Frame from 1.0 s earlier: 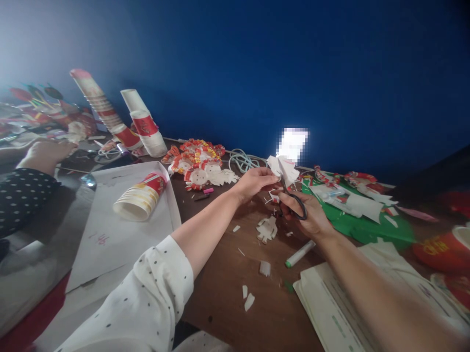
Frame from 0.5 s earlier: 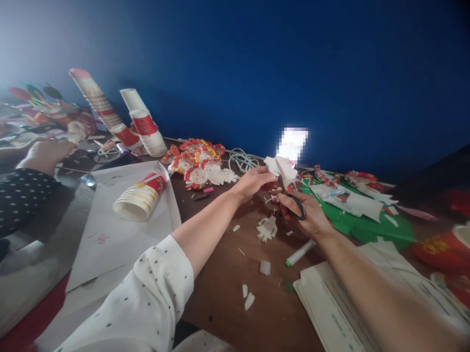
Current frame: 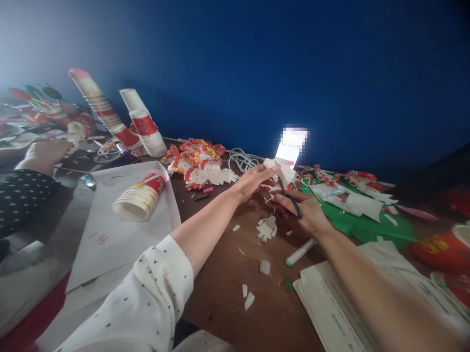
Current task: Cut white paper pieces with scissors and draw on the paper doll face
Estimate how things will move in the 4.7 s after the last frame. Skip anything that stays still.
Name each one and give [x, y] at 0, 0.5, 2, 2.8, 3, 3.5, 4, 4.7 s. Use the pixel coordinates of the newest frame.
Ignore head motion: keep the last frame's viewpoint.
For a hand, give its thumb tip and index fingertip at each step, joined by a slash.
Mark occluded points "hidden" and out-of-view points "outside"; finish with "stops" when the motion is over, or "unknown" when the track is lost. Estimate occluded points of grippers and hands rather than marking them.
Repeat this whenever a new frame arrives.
black-handled scissors: [283, 193] [276, 194] [319, 181] [303, 181] [306, 181] [288, 189] stops
white paper doll cutout: [280, 171] [264, 159] [276, 180] [280, 184] stops
left hand: [279, 167]/[274, 173] [258, 155]/[252, 161] [277, 174]/[271, 179] [281, 178]/[278, 178] [280, 176]/[277, 179] [279, 170]/[277, 174] stops
right hand: [275, 197]/[270, 195] [268, 203]/[265, 198] [303, 179]/[314, 165] [285, 187]/[289, 176] [294, 182]/[291, 175] [275, 199]/[275, 194] [273, 197]/[280, 203] [273, 196]/[281, 205]

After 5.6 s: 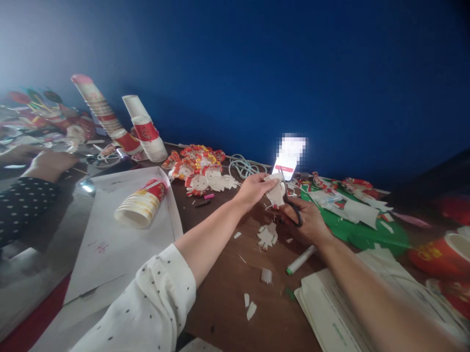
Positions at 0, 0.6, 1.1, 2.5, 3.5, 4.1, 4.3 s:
white paper doll cutout: [276, 191] [275, 189] [273, 189] [272, 185] [270, 180] stops
right hand: [278, 204]/[284, 215] [276, 205]/[282, 213] [276, 205]/[280, 211] [278, 202]/[274, 201] stops

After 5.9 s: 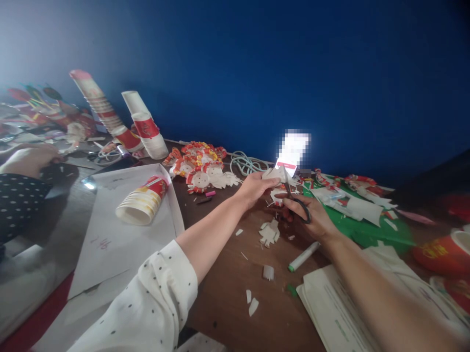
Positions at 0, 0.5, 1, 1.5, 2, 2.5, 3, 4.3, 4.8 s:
white paper doll cutout: [276, 178] [277, 179] [276, 179] [277, 179] [278, 182] [278, 183] [280, 183] [284, 188] [283, 188]
right hand: [283, 199]/[277, 199] [284, 199]/[277, 198] [282, 201]/[277, 198] [280, 201]/[276, 199] [281, 202]/[276, 197] [282, 200]/[276, 198] [281, 200]/[278, 201] [282, 200]/[290, 211] [281, 201]/[290, 210]

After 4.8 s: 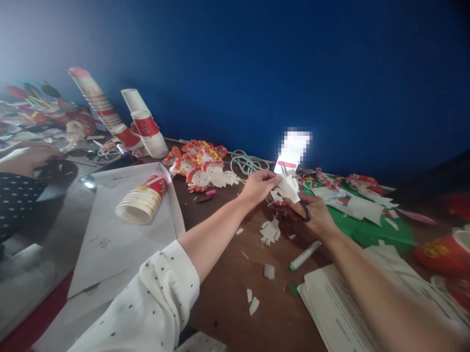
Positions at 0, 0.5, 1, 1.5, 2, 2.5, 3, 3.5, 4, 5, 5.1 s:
black-handled scissors: [297, 198] [297, 197] [296, 198] [297, 198] [296, 199] [295, 198] [291, 195] [290, 195] [290, 195] [310, 185] [307, 186]
right hand: [282, 200]/[291, 209] [281, 200]/[288, 209] [280, 201]/[288, 210] [279, 202]/[287, 209] [282, 202]/[289, 210] [282, 203]/[290, 209] [281, 201]/[291, 212] [280, 200]/[289, 211] [279, 201]/[287, 210] [297, 187]/[292, 180] [294, 189]/[291, 179]

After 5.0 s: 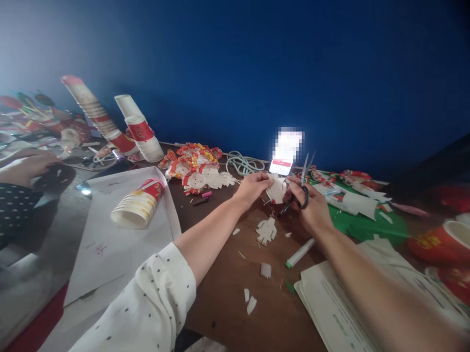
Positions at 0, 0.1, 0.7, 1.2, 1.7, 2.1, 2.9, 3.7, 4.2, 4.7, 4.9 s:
black-handled scissors: [303, 183] [300, 184] [301, 185] [294, 189] [305, 184] [301, 186] [304, 185] [279, 191] stops
white paper doll cutout: [276, 189] [276, 189] [280, 187] [278, 185] [278, 188] [278, 185] [282, 178] [265, 165] stops
left hand: [274, 181]/[272, 181] [274, 182]/[273, 182] [283, 188]/[278, 188] [279, 186]/[274, 185] [275, 189]/[275, 185] [276, 179]/[268, 174] [286, 186]/[276, 189] [270, 171]/[267, 176] stops
right hand: [290, 185]/[286, 178] [287, 187]/[285, 177] [284, 190]/[288, 181] [279, 193]/[284, 184] [288, 188]/[291, 179] [285, 192]/[288, 181] [286, 189]/[291, 180] [272, 198]/[265, 193] stops

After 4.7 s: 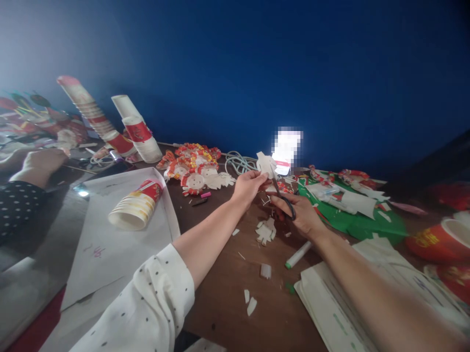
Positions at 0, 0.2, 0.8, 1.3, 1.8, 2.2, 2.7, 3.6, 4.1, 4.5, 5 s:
right hand: [272, 197]/[266, 196] [272, 197]/[266, 196] [272, 198]/[267, 201] [271, 197]/[268, 201] [269, 198]/[266, 196] [271, 197]/[267, 201] [271, 196]/[274, 209] [271, 198]/[267, 199] [271, 198]/[266, 198] [271, 198]/[267, 202] [271, 199]/[268, 202]

